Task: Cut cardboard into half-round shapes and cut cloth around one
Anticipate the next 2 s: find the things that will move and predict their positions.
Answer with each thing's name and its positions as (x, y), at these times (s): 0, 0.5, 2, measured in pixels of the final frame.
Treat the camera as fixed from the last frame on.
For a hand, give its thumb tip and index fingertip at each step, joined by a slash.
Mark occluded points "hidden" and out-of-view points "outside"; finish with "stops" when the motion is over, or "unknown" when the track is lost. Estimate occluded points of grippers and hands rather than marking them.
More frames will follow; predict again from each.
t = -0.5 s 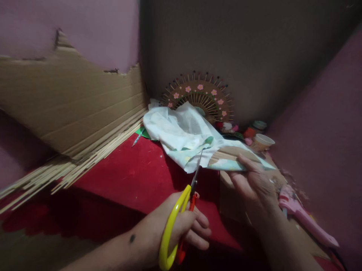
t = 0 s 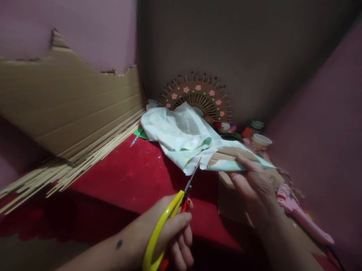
yellow and red scissors: (181, 202) (182, 191) (187, 165)
half-round cardboard piece: (232, 157) (231, 157) (238, 150)
white cloth with green pattern: (188, 139) (187, 138) (186, 131)
left hand: (196, 217)/(192, 241) (182, 219)/(193, 223) (195, 177)/(189, 179)
right hand: (233, 155)/(233, 147) (235, 156)/(234, 146) (241, 148)/(241, 138)

